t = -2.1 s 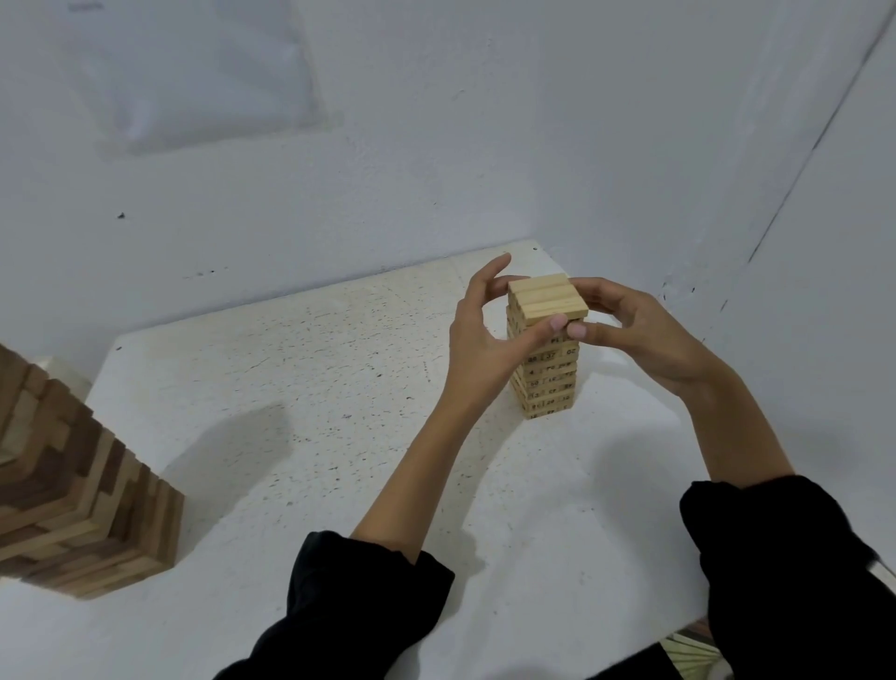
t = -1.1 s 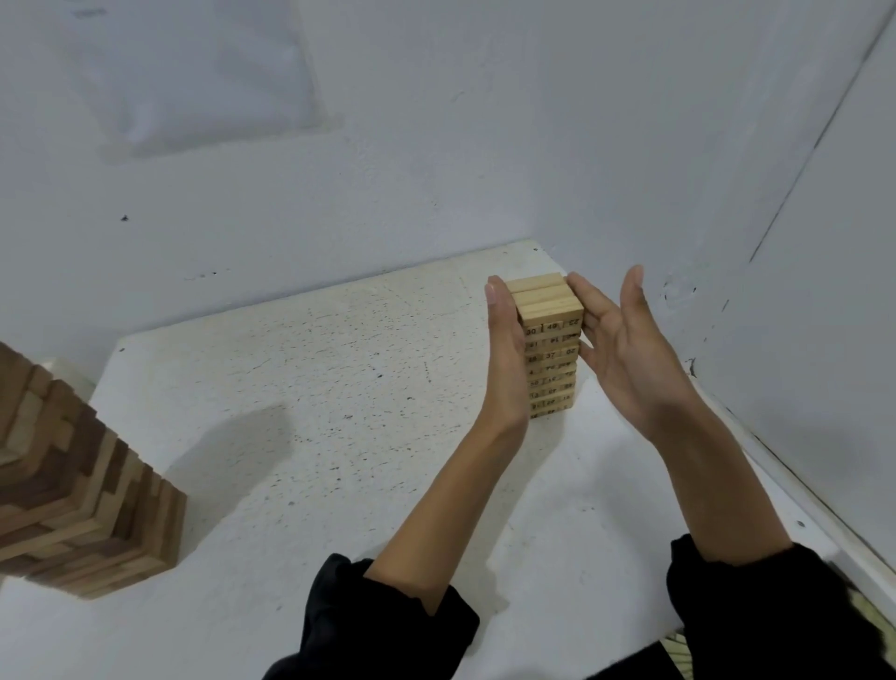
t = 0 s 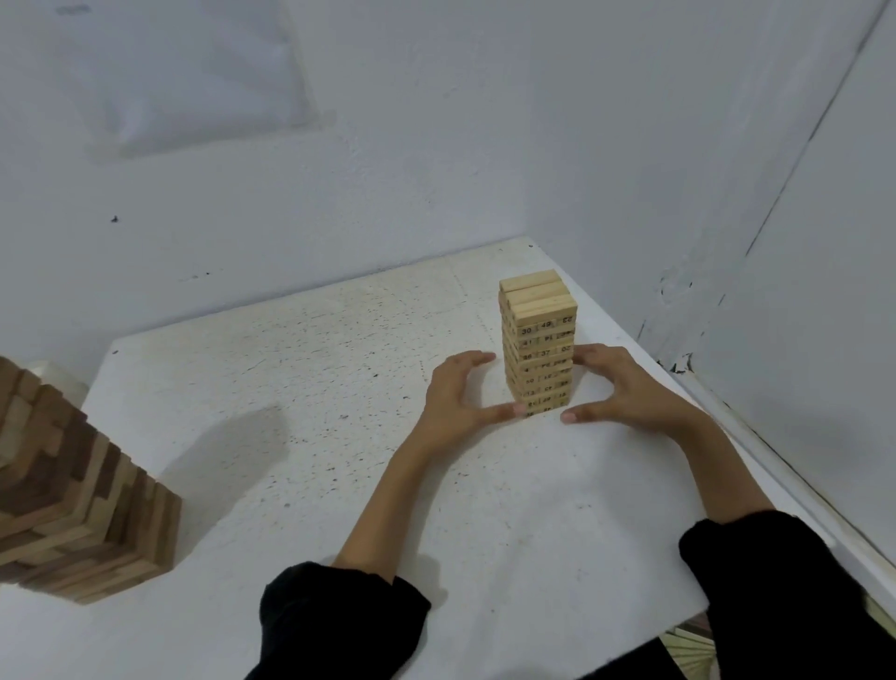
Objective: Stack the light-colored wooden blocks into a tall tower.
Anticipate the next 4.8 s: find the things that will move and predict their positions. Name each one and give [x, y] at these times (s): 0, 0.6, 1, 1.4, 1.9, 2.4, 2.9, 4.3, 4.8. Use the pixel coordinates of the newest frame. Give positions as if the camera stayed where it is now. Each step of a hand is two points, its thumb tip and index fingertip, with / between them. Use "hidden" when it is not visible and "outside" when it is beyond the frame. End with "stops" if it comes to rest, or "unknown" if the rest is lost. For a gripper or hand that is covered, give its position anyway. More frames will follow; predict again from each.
small light wooden block tower: [538, 344] [539, 343] [525, 339] [481, 331] [422, 322] [383, 312] [377, 310] [373, 304] [373, 302]
left hand: [535, 407]/[497, 352] [535, 411]/[511, 366] [523, 407]/[502, 363] [478, 397]/[463, 352] [423, 382]/[411, 339] [391, 369]/[377, 331] [387, 366]/[370, 329] [311, 310]/[334, 294] [312, 289]/[358, 271]
right hand: [555, 419]/[549, 356] [553, 406]/[544, 353] [540, 401]/[529, 350] [493, 392]/[489, 345] [440, 375]/[438, 335] [406, 363]/[405, 324] [400, 361]/[401, 323] [427, 287]/[408, 284] [410, 261]/[384, 272]

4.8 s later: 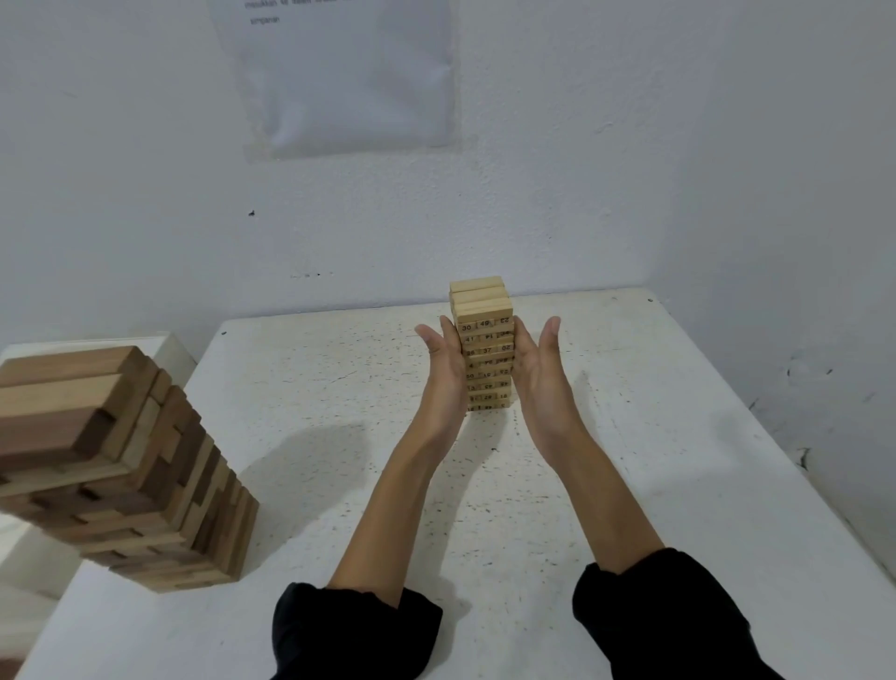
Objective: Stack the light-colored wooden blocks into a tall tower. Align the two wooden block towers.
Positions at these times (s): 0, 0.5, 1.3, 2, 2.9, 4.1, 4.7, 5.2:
tall brown wooden block tower: [134, 480] [134, 480] [134, 480] [134, 480] [134, 480] [134, 480] [134, 480] [154, 469]
left hand: [428, 322]/[471, 305] [407, 312]/[448, 296] [437, 312]/[465, 285] [408, 361]/[430, 351] [453, 379]/[488, 366] outside/[127, 650] [167, 611]/[140, 510] [187, 592]/[176, 530]
right hand: [544, 316]/[498, 310] [561, 296]/[513, 285] [549, 298]/[497, 286] [546, 371]/[534, 361] [518, 393]/[513, 375] [293, 590]/[297, 503] [201, 593]/[242, 457] [207, 579]/[239, 475]

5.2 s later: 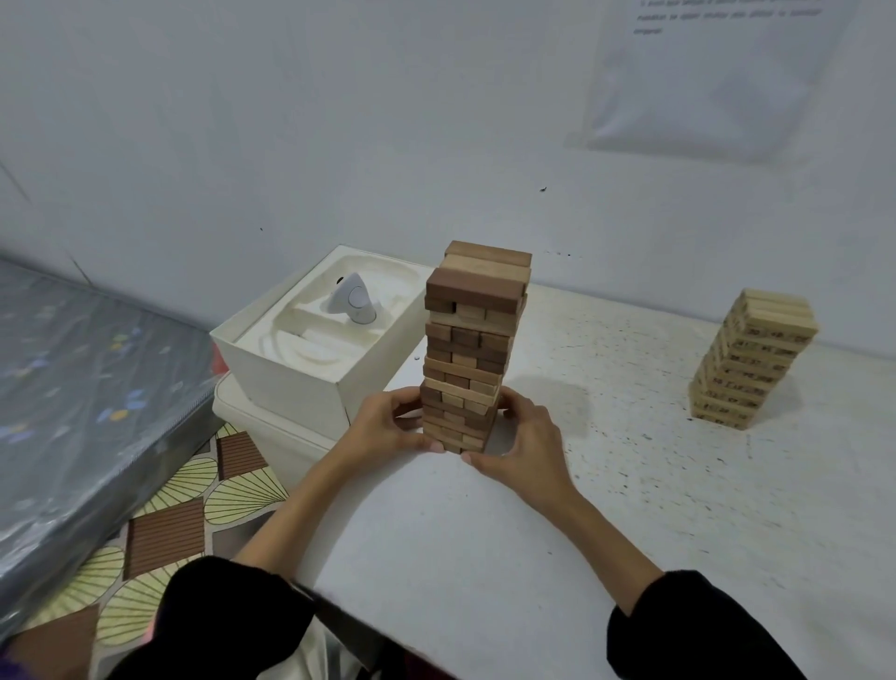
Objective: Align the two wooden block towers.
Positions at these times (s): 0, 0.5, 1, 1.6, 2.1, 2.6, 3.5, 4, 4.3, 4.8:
tall brown wooden block tower: [470, 351] [469, 350] [477, 347] [538, 335] [588, 332] stops
left hand: [441, 451]/[448, 404] [443, 450]/[449, 407] [451, 448]/[459, 406] [507, 429]/[506, 381] [547, 427]/[543, 364] [555, 433]/[552, 377] [534, 412]/[536, 360] [534, 421]/[542, 368] [535, 422]/[546, 372] [550, 428]/[559, 371]
right hand: [457, 449]/[491, 386] [452, 445]/[488, 385] [459, 443]/[492, 385] [506, 430]/[535, 374] [552, 429]/[574, 372] [553, 427]/[569, 377] [550, 424]/[577, 372] stops

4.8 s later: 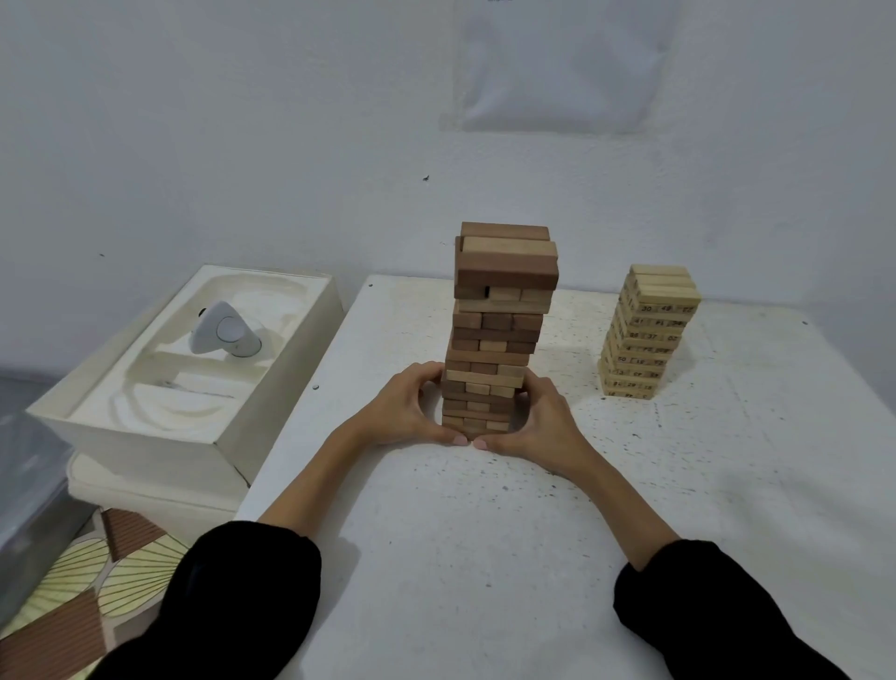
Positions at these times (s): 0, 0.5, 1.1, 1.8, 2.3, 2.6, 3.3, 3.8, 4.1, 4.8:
tall brown wooden block tower: [496, 334] [497, 332] [512, 321] [517, 321] [517, 321] [519, 318] [527, 300] [536, 299] [540, 300] [544, 298]
left hand: [470, 441]/[471, 377] [472, 438]/[471, 377] [486, 424]/[481, 368] [475, 420]/[469, 363] [474, 421]/[470, 360] [478, 417]/[472, 359] [488, 395]/[481, 340] [498, 394]/[489, 339] [500, 394]/[492, 339] [504, 351]/[481, 307]
right hand: [466, 441]/[491, 368] [468, 440]/[495, 374] [479, 427]/[499, 370] [496, 424]/[516, 366] [496, 422]/[518, 364] [496, 420]/[517, 363] [505, 395]/[521, 347] [508, 393]/[526, 349] [514, 394]/[533, 350] [527, 378]/[541, 324]

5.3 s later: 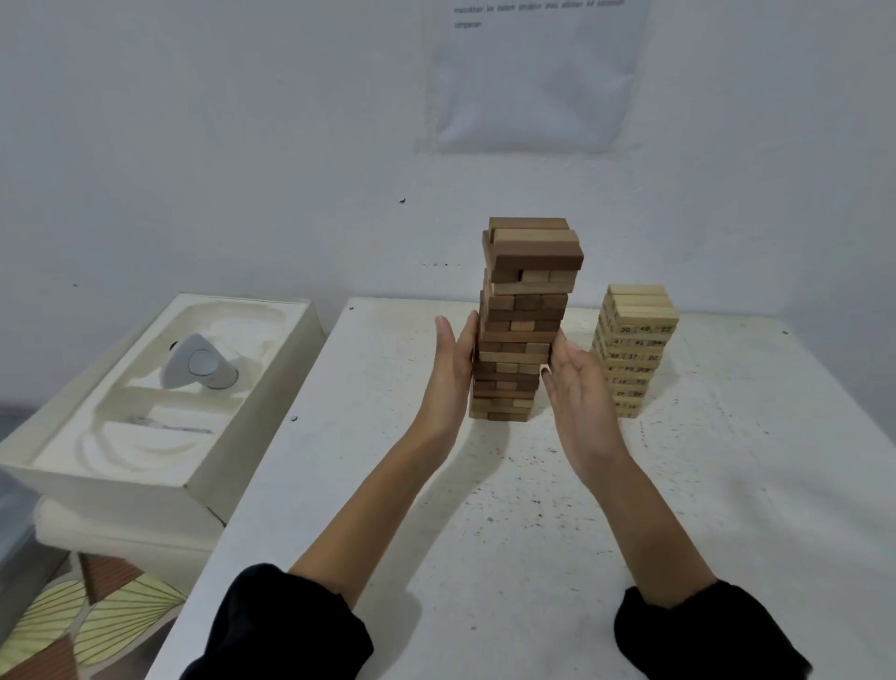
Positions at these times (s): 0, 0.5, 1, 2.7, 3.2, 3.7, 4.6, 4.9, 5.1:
left hand: [444, 318]/[487, 308] [450, 323]/[487, 308] [443, 343]/[469, 329] [446, 304]/[472, 293] [472, 314]/[467, 300] [442, 238]/[482, 240] [458, 260]/[492, 222] [459, 258]/[487, 224] [489, 264]/[448, 216]
right hand: [558, 344]/[533, 319] [556, 345]/[544, 318] [570, 350]/[544, 337] [610, 300]/[560, 292] [580, 314]/[541, 289] [613, 252]/[568, 234] [613, 259]/[565, 236] [611, 259]/[563, 238] [568, 265]/[585, 233]

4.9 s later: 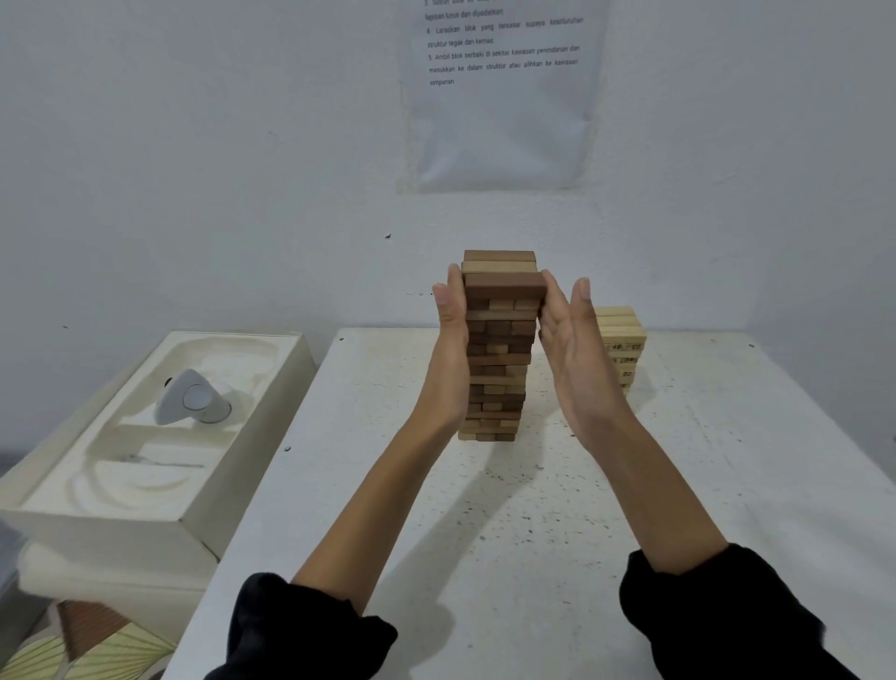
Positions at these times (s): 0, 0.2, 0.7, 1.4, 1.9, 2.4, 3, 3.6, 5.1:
left hand: [441, 289]/[466, 257] [468, 294]/[430, 251] [484, 370]/[468, 316] [482, 370]/[468, 318] [440, 394]/[473, 375] [469, 387]/[474, 374] [491, 409]/[470, 357] [489, 408]/[472, 350] [484, 381]/[463, 325]
right hand: [576, 286]/[536, 267] [539, 292]/[555, 262] [492, 373]/[514, 324] [495, 360]/[512, 322] [542, 394]/[523, 372] [530, 388]/[532, 363] [489, 413]/[509, 363] [485, 411]/[502, 363] [495, 376]/[499, 339]

